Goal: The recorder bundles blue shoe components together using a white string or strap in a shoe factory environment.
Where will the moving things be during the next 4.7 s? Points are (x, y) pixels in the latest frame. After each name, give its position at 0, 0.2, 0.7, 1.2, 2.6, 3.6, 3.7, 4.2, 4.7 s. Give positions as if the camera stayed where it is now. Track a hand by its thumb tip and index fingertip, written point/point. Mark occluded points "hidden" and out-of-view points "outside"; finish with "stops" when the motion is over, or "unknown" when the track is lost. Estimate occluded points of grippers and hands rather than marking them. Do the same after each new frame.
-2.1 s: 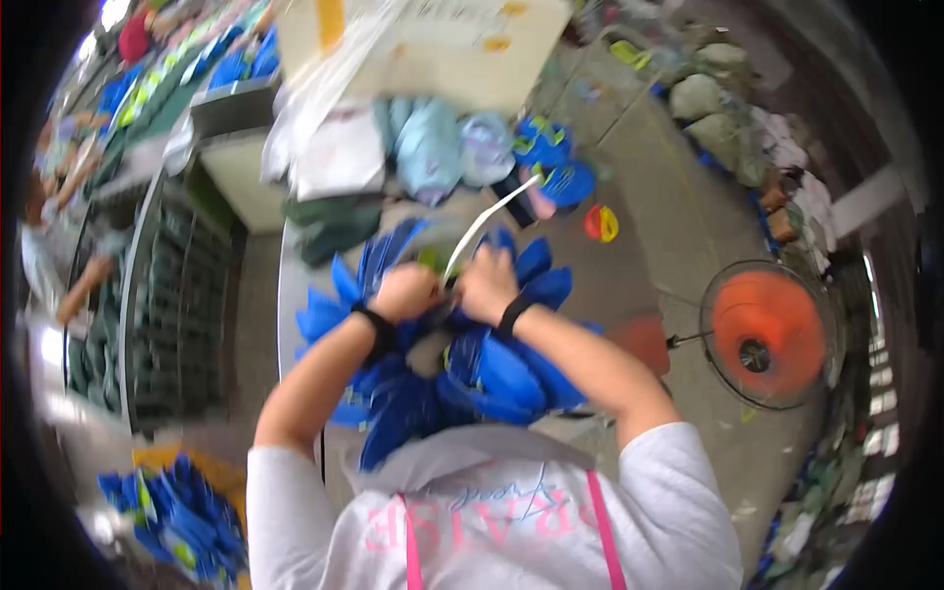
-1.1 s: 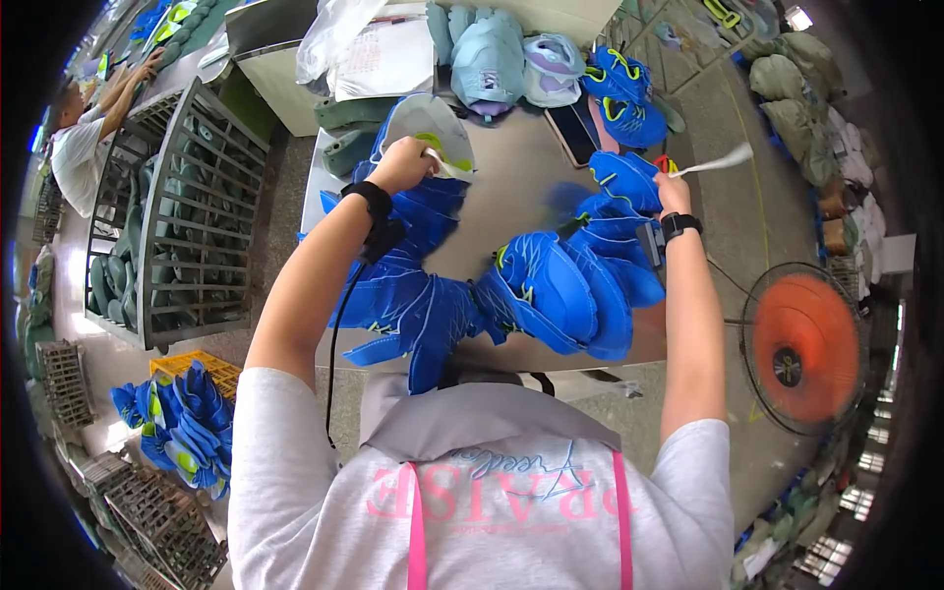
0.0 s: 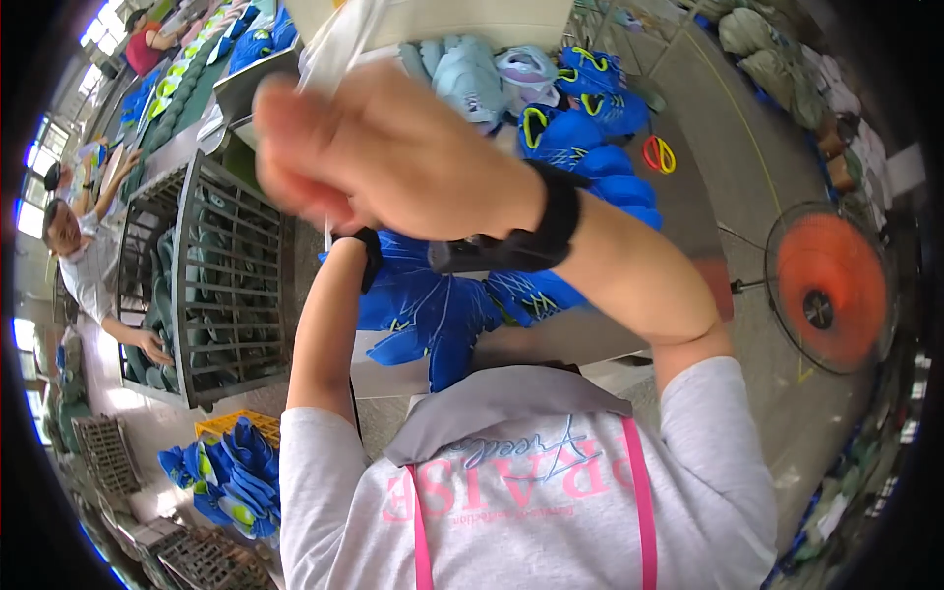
stack of blue shoe uppers: (590, 184) (590, 184) (606, 242) (618, 254) (624, 267) (160, 377) (144, 365) (151, 199) (198, 52)
stack of blue shoe uppers: (413, 295) (413, 295) (420, 289) (395, 276) (390, 260) stops
white string: (327, 229) (386, 276) (386, 276) (483, 267) hidden (511, 242) stops
left hand: (398, 197)/(389, 194) (334, 168)/(337, 170) (522, 321)/(494, 273) (429, 266)/(434, 276) (584, 217)/(587, 211) (148, 387)/(149, 359) (141, 374)/(141, 349) (147, 205)/(149, 187) (170, 66)/(185, 51)
right hand: (257, 102)/(332, 214) (471, 280)/(457, 220) (571, 305)/(583, 281) (619, 312)/(619, 309) (645, 330)/(666, 289) (232, 441)/(196, 349) (212, 430)/(166, 348) (170, 268)/(169, 181) (196, 80)/(212, 17)

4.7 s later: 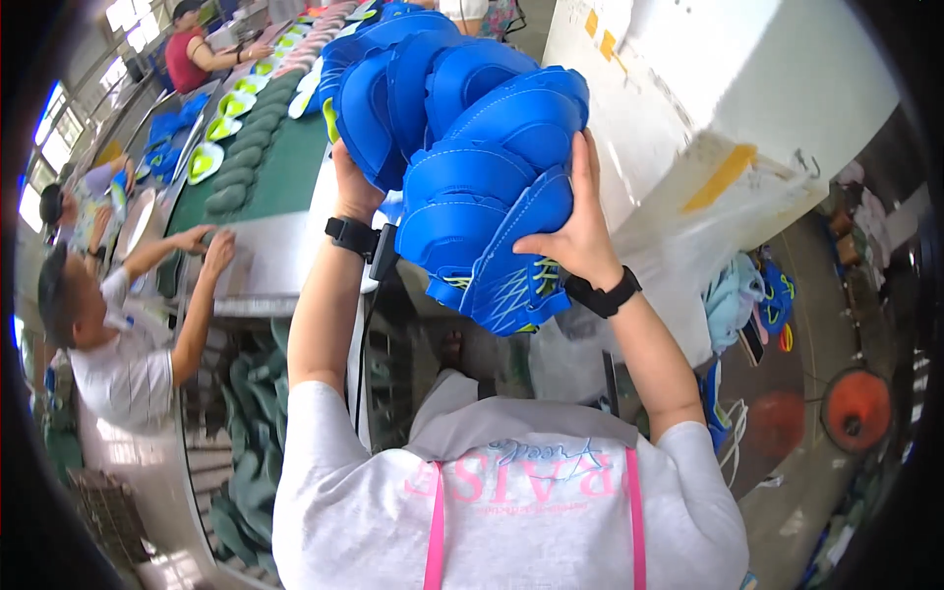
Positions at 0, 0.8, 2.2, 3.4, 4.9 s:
stack of blue shoe uppers: (460, 155) (457, 145) (446, 119) stops
stack of blue shoe uppers: (715, 406) hidden (683, 489) outside hidden
white string: (733, 440) hidden (738, 435) (575, 511) outside
left hand: (340, 132)/(375, 113) (415, 138)/(407, 147) (704, 401)/(705, 407) outside outside
right hand: (513, 251)/(585, 132) (484, 171)/(488, 127) (717, 514)/(724, 496) (709, 502)/(702, 493) outside

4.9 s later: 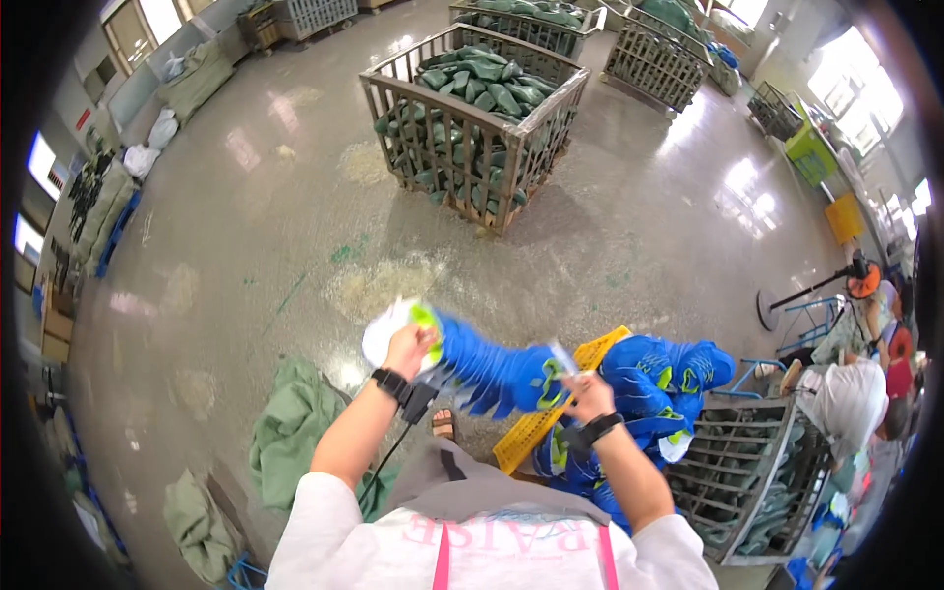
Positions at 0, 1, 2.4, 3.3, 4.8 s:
stack of blue shoe uppers: (479, 366) (684, 185) (794, 156) (828, 203) (894, 374)
white string: (565, 361) hidden (800, 184) (831, 230) (884, 353)
left hand: (417, 325)/(425, 323) (636, 136)/(642, 139) (773, 141)/(774, 144) (820, 193)/(818, 193) (893, 365)/(891, 365)
right hand: (586, 376)/(582, 379) (714, 276)/(705, 264) (803, 185)/(802, 180) (833, 225)/(832, 222) (886, 365)/(886, 366)

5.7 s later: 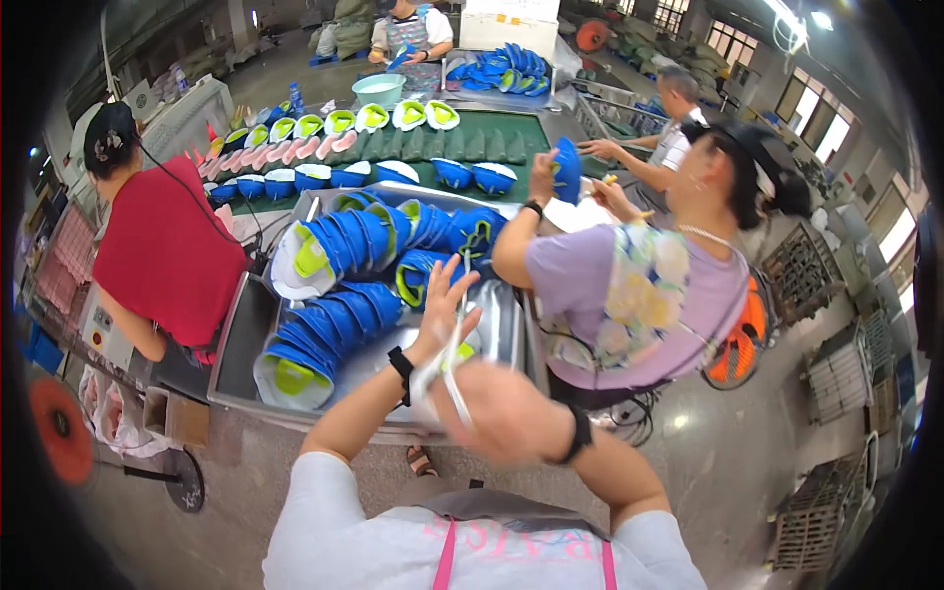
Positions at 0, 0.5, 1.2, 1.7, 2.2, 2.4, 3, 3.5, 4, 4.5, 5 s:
white string: (447, 361) (727, 521) (792, 445) (791, 409) (800, 316) (807, 297) (797, 243) (778, 220) (762, 200) (752, 172) (737, 158)
left hand: (477, 311)/(474, 283) (737, 505)/(733, 507) (815, 402)/(816, 409) (800, 391)/(799, 379) (795, 307)/(794, 312) (813, 289)/(812, 293) (799, 246)/(798, 246) (779, 215)/(778, 218) (754, 195)/(752, 194) (752, 170)/(750, 169) (737, 159)/(735, 157)
right hand: (461, 423)/(448, 397) (723, 526)/(712, 530) (775, 463)/(780, 454) (797, 411)/(795, 415) (806, 329)/(804, 329) (803, 304)/(801, 307) (797, 245)/(794, 246) (777, 224)/(775, 227) (763, 200)/(763, 204) (751, 174)/(751, 177) (738, 159)/(740, 161)

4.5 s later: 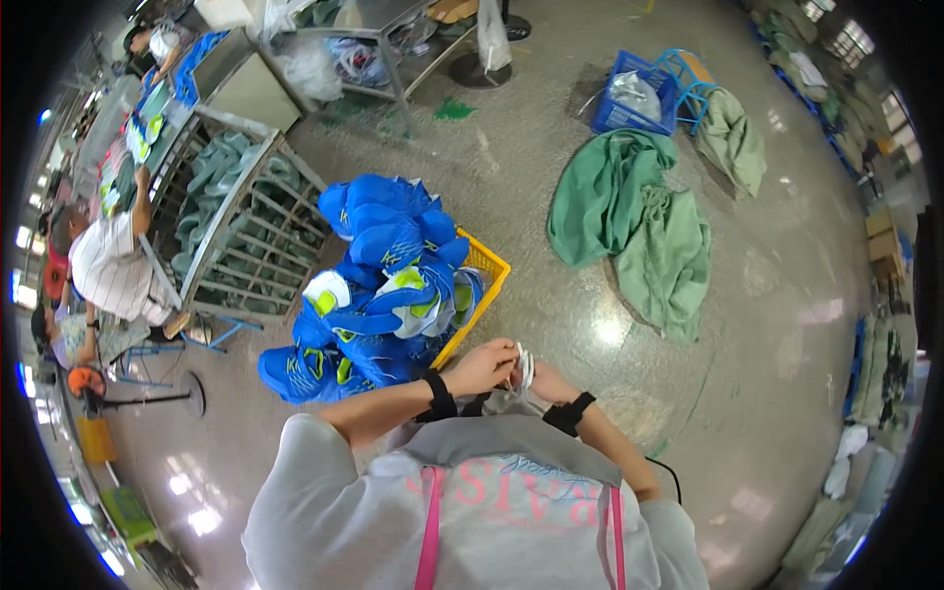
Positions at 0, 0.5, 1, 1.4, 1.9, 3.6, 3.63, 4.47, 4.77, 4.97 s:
white string: (524, 369) (527, 279) (546, 191) (510, 168) (565, 167) hidden hidden (502, 24) (493, 31) hidden
ring bundle of blue shoe uppers: (386, 221) (386, 221) (386, 221) (386, 221) (390, 234) outside outside (395, 15) (387, 28) (387, 25)
left hand: (511, 366)/(521, 353) (515, 283)/(519, 270) (531, 189)/(529, 186) (503, 178)/(503, 180) (399, 251)/(358, 258) outside outside (359, 6)/(341, 18) (361, 28)/(350, 34) (367, 24)/(360, 30)
right hand: (512, 371)/(510, 374) (519, 287)/(527, 297) (546, 189)/(544, 200) (529, 148)/(525, 153) (582, 123)/(583, 129) (515, 45)/(516, 50) (513, 45)/(515, 50) (514, 18)/(514, 22) (502, 25)/(499, 27) (491, 28)/(490, 29)

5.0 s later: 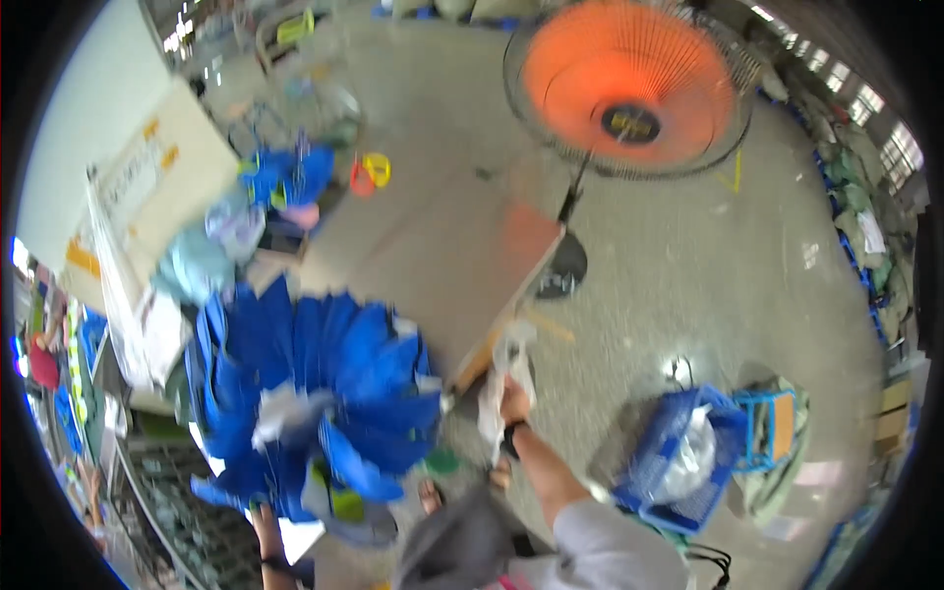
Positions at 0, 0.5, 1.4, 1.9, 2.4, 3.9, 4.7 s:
ring bundle of blue shoe uppers: (307, 406) (305, 391) (299, 413) (298, 401) (256, 388) (262, 373) (257, 383)
left hand: (261, 505)/(256, 496) (260, 495)/(244, 482) (290, 496)/(274, 484) (290, 477)/(278, 465) (229, 472)/(215, 451) (244, 395)/(222, 378) (226, 411)/(214, 384)
right hand: (504, 387)/(505, 381) (501, 381)/(505, 368) (392, 473)/(410, 434) (359, 462)/(402, 403) (348, 356)/(359, 320) (293, 314)/(287, 293) (285, 350)/(277, 341)

